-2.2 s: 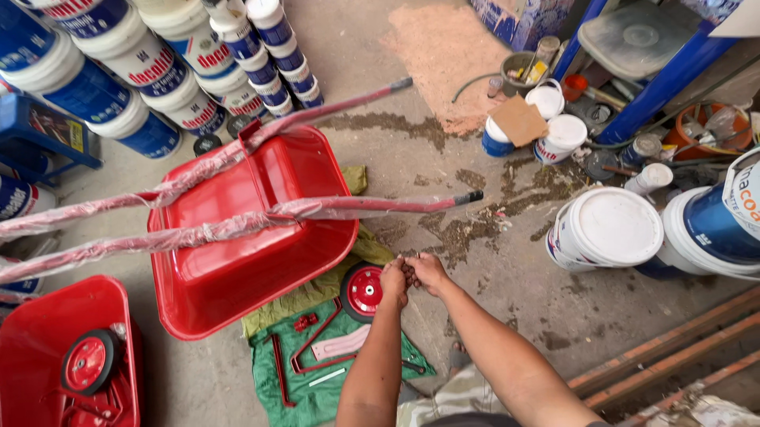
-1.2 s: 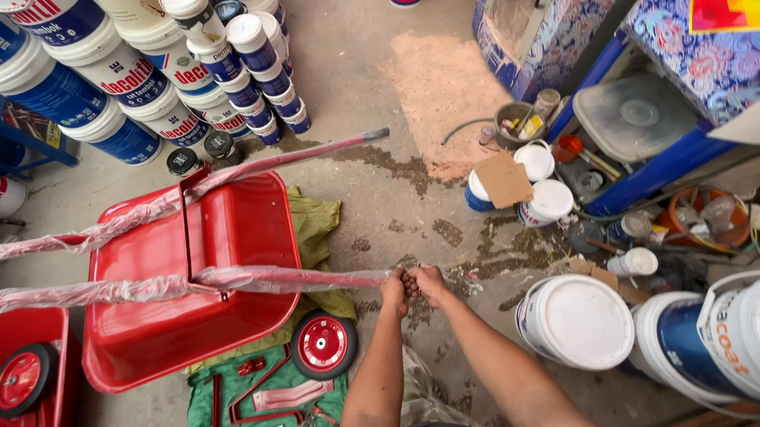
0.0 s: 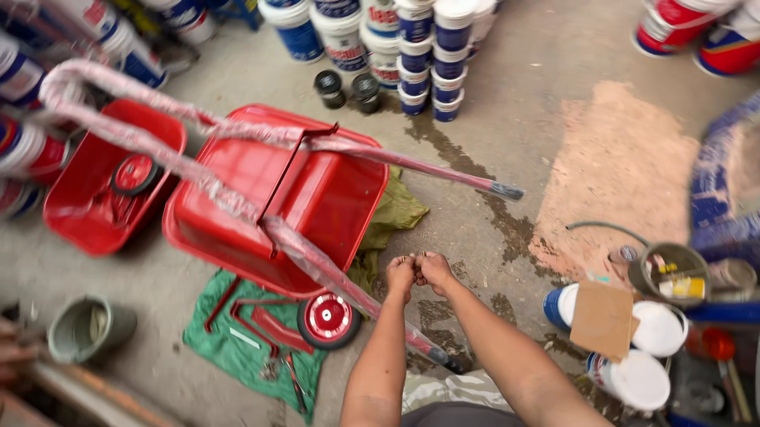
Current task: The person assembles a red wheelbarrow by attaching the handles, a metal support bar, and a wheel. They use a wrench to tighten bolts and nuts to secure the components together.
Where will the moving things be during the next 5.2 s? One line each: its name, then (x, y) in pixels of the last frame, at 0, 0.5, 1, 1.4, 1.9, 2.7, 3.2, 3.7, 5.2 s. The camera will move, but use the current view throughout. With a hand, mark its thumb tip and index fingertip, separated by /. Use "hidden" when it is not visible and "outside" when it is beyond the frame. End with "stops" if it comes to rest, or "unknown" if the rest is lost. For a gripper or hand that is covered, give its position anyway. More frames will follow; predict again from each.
left hand: (420, 249)/(421, 243) (422, 262)/(419, 257) (405, 241)/(402, 236) (393, 209)/(387, 206) (334, 191)/(329, 188) (298, 186)/(294, 185) (292, 181)/(286, 175) (294, 182)/(281, 179) (299, 187)/(287, 186)
right hand: (414, 265)/(411, 266) (427, 276)/(423, 274) (408, 249)/(408, 250) (399, 213)/(398, 212) (341, 196)/(337, 193) (304, 182)/(302, 178) (302, 180)/(296, 178) stops

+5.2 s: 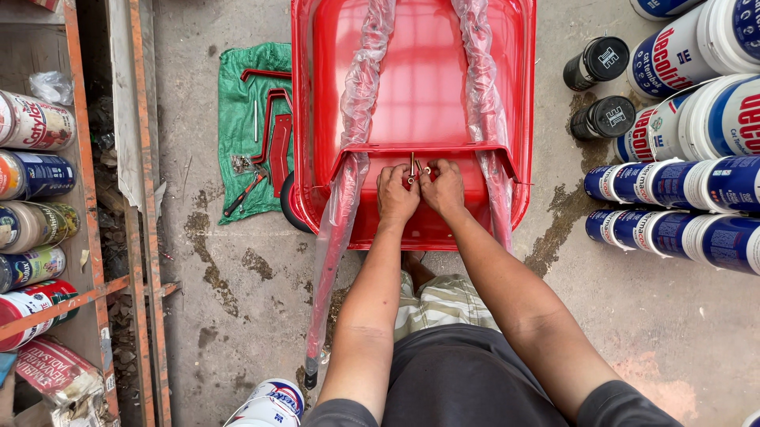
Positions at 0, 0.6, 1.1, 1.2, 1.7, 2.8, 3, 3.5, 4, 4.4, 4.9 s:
red metal support bar: (423, 148) (423, 148) (423, 148) (423, 148) (423, 148) (433, 152) (431, 156) (428, 152) (432, 202) (416, 270) (418, 292)
brass bolt: (412, 165) (403, 167) (395, 170) (396, 168) (396, 170) hidden hidden (397, 170) stops
left hand: (417, 186)/(412, 170) (405, 178)/(402, 171) (401, 182)/(389, 173) (399, 181)/(387, 173) (399, 182)/(386, 173) (410, 172)/(399, 143) (414, 165)/(409, 147) (420, 155)/(425, 150) (427, 207)/(422, 203) (414, 264)/(410, 261) (415, 290)/(410, 285)
right hand: (423, 176)/(429, 168) (426, 176)/(433, 171) (419, 180)/(425, 173) (418, 180)/(425, 174) (415, 180)/(421, 174) (451, 168)/(463, 145) (443, 165)/(449, 148) (433, 152)/(432, 147) (431, 203)/(433, 200) (415, 263)/(417, 258) (417, 290)/(418, 285)

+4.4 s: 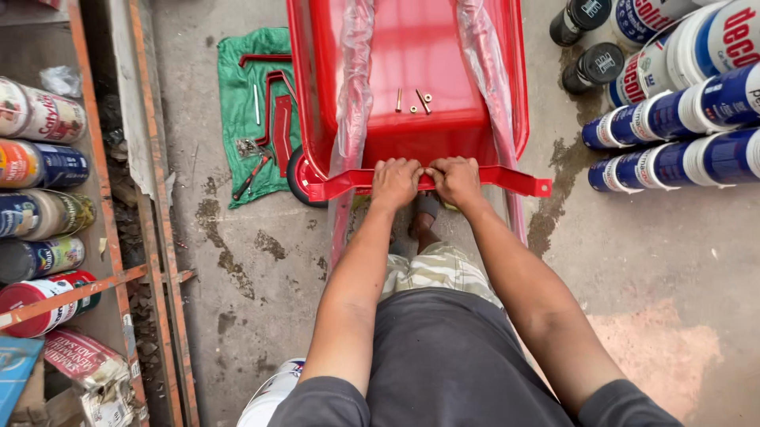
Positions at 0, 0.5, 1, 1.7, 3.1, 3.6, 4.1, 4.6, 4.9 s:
red metal support bar: (426, 179) (429, 202) (436, 214) (438, 231) (429, 194) (424, 202) (423, 209) (418, 207) (420, 193)
left hand: (424, 171)/(420, 173) (427, 199)/(422, 200) (436, 215)/(431, 214) (437, 229)/(433, 229) (427, 208)/(426, 204) (422, 212)/(421, 207) (422, 219)/(421, 214) (417, 216)/(416, 213) (418, 203)/(418, 199)
right hand: (424, 171)/(426, 167) (429, 199)/(429, 196) (437, 214)/(436, 210) (440, 228)/(437, 224) (432, 202)/(433, 200) (426, 210)/(428, 208) (426, 217)/(428, 215) (422, 214)/(424, 212) (423, 200)/(425, 198)

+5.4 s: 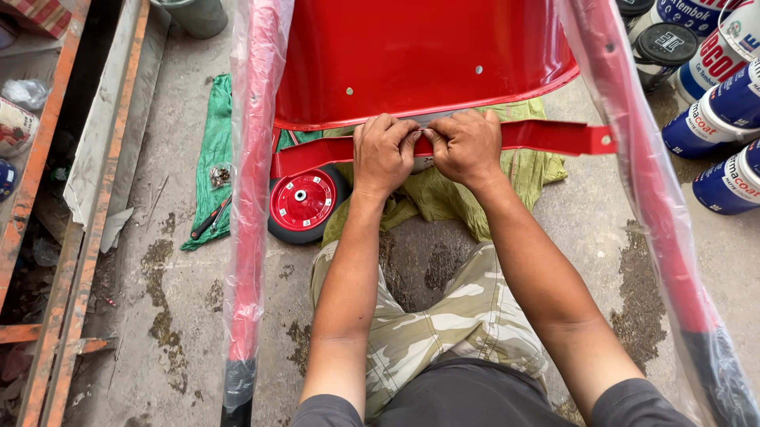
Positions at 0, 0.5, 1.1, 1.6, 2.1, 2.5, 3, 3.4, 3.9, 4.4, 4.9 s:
red metal support bar: (425, 144) (413, 107) (405, 116) (409, 126) (420, 142) (419, 142) (425, 136) (431, 133) (431, 106) (427, 92) (418, 88)
left hand: (419, 138)/(418, 136) (408, 100)/(407, 96) (402, 106)/(402, 107) (408, 117)/(407, 120) (418, 131)/(415, 134) (424, 161)/(419, 127) (422, 155)/(419, 123) (422, 152)/(419, 119) (425, 133)/(413, 92) (424, 121)/(414, 75) (407, 114)/(382, 64)
right hand: (429, 139)/(431, 136) (418, 99)/(422, 100) (409, 109)/(415, 109) (415, 122)/(417, 119) (427, 138)/(439, 132) (428, 138)/(439, 134) (424, 150)/(432, 130) (450, 148)/(446, 116) (447, 124)/(445, 84) (438, 114)/(445, 67) (434, 107)/(447, 60)

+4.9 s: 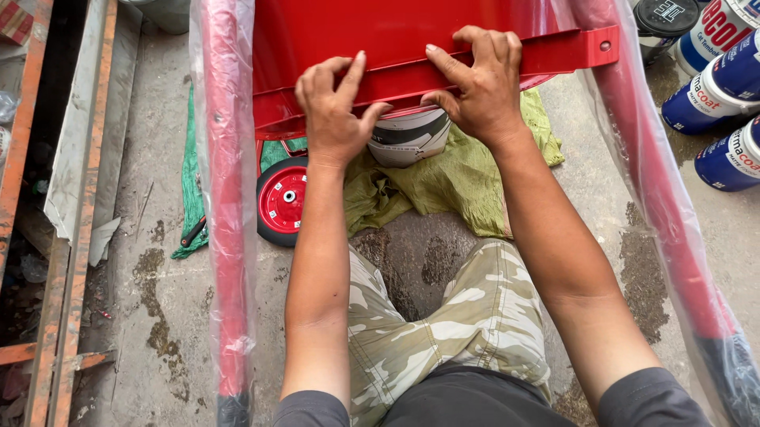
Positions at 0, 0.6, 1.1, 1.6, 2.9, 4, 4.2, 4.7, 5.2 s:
plastic-wrapped red handle frame: (635, 130) (635, 130) (635, 130) (635, 130) (640, 104) (605, 115) (604, 124) stops
left hand: (392, 111)/(360, 60) (369, 106)/(331, 68) (376, 108)/(350, 73) (369, 107)/(345, 72) (376, 105)/(351, 69) (380, 103)/(353, 68) (381, 103)/(354, 67) (380, 103)/(355, 67) (381, 101)/(348, 66)
right hand: (419, 105)/(431, 51) (407, 104)/(419, 52) (441, 94)/(459, 56) (437, 91)/(494, 36) (619, 64)/(613, 54) (559, 84)/(567, 78) (519, 81)/(545, 73) (498, 80)/(524, 72) (440, 87)/(477, 64)

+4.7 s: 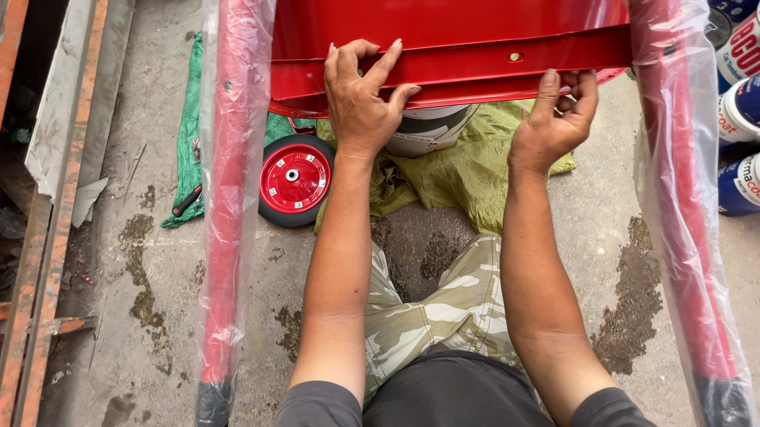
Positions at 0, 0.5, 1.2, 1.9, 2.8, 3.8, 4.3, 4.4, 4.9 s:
red metal support bar: (444, 63) (443, 67) (439, 70) (439, 68) (436, 65) (425, 63) (435, 63) (427, 68) (440, 72)
left hand: (420, 90)/(399, 46) (421, 88)/(392, 44) (393, 96)/(350, 73) (407, 88)/(397, 65) (424, 85)/(425, 58) (438, 78)/(429, 52) (432, 80)/(422, 54) (429, 84)/(420, 57) (387, 90)/(354, 61)
right hand: (555, 79)/(584, 74) (490, 80)/(538, 59) (479, 85)/(539, 60) (445, 87)/(495, 51) (428, 83)/(448, 50) unknown

